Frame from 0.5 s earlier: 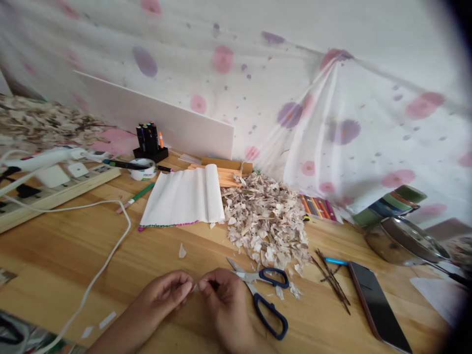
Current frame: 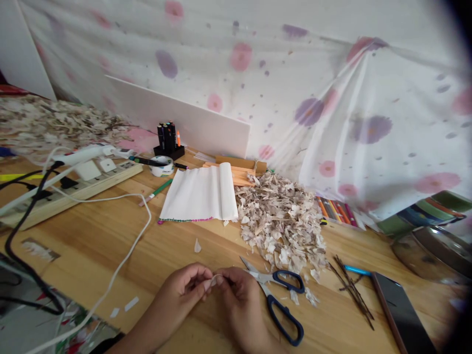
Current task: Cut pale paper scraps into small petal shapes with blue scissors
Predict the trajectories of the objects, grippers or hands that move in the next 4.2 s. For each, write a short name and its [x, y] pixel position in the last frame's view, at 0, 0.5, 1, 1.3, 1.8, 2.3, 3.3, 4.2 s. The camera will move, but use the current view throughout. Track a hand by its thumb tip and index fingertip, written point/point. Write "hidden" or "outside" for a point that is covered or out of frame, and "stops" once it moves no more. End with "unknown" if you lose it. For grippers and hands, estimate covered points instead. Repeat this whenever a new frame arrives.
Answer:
small pale paper petal: [214, 281] [212, 282] [213, 280] [215, 281] [208, 266] [182, 235] [186, 228] [176, 242]
small pale paper petal: [197, 246] [197, 246] [197, 246] [197, 246] [197, 246] [197, 246] [195, 232] [189, 246]
left hand: [211, 280]/[212, 285] [211, 282]/[214, 287] [212, 281]/[215, 282] [213, 284]/[217, 277] [203, 268]/[205, 274] [177, 239]/[179, 243] [180, 234]/[182, 236] unknown
right hand: [217, 278]/[208, 285] [220, 285]/[205, 292] [223, 282]/[212, 294] [222, 284]/[213, 295] [226, 286]/[216, 292] [204, 240]/[201, 244] [194, 234]/[197, 233] unknown

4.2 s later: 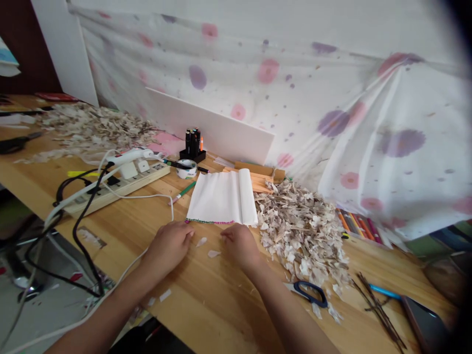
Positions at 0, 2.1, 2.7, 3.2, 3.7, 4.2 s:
whitish paper scrap: hidden hidden hidden [349, 250] [340, 252] [308, 264]

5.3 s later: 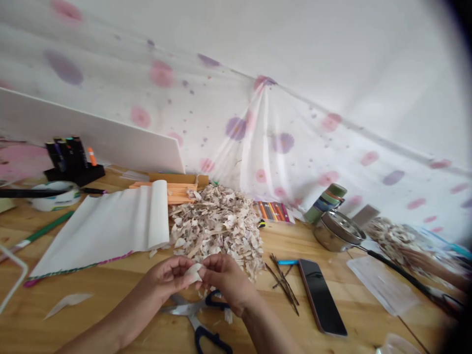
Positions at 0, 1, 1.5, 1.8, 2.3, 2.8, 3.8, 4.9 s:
whitish paper scrap: [194, 273] [255, 216] hidden hidden hidden hidden hidden hidden
thin beige paper scrap: hidden hidden hidden hidden hidden hidden [241, 214] [227, 226]
right hand: [195, 271]/[196, 276] [249, 215]/[251, 213] [234, 194]/[236, 191] [223, 201]/[224, 196] [232, 211]/[234, 208] [239, 194]/[239, 193] [242, 212]/[244, 210] [234, 221]/[234, 223]

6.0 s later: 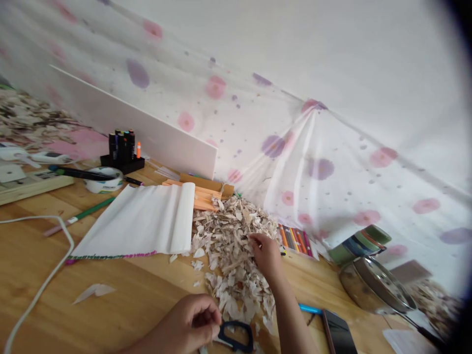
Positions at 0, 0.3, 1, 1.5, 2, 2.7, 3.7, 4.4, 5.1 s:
blue-handled scissors: [223, 335] [223, 335] [223, 335] [223, 335] [223, 335] [223, 335] [223, 335] [223, 335] outside
broad cream paper scrap: hidden hidden hidden [242, 263] [233, 258] [210, 268] [209, 275] [208, 273] [208, 289]
left hand: [217, 333]/[217, 331] [220, 329]/[217, 329] [218, 325]/[216, 326] [219, 319]/[216, 322] [219, 307]/[214, 308] [211, 271]/[206, 278] [211, 274]/[209, 276] [212, 276]/[207, 279] [212, 294]/[207, 285]
right hand: [252, 241]/[249, 237] [243, 249]/[237, 248] [258, 249]/[257, 250] [245, 265]/[243, 270] [229, 262]/[238, 267] [212, 274]/[212, 272] [213, 271]/[217, 267] [207, 274]/[215, 278] outside/[220, 336]

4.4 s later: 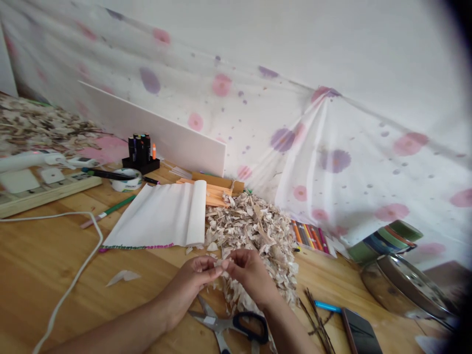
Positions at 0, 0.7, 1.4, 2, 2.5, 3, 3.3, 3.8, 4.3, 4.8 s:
blue-handled scissors: [225, 325] [223, 332] [223, 342] outside hidden outside outside outside outside outside
broad cream paper scrap: [222, 264] [222, 277] outside outside outside outside outside outside outside outside
left hand: [225, 267]/[221, 269] [226, 281]/[221, 273] outside outside outside outside outside unknown
right hand: [221, 264]/[228, 269] [249, 353]/[236, 324] outside/[234, 346] outside unknown

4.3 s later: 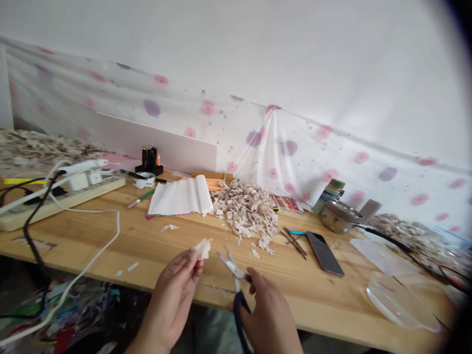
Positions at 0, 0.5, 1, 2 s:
blue-handled scissors: [238, 280] [252, 255] stops
broad cream paper scrap: [202, 249] [235, 249] [240, 241] [255, 294]
left hand: [201, 253]/[198, 253] [234, 248]/[230, 248] [239, 245]/[236, 242] [254, 288]/[250, 288]
right hand: [236, 302]/[244, 271] [271, 263]/[271, 248] [382, 286]/[389, 288] [252, 301]/[265, 303]

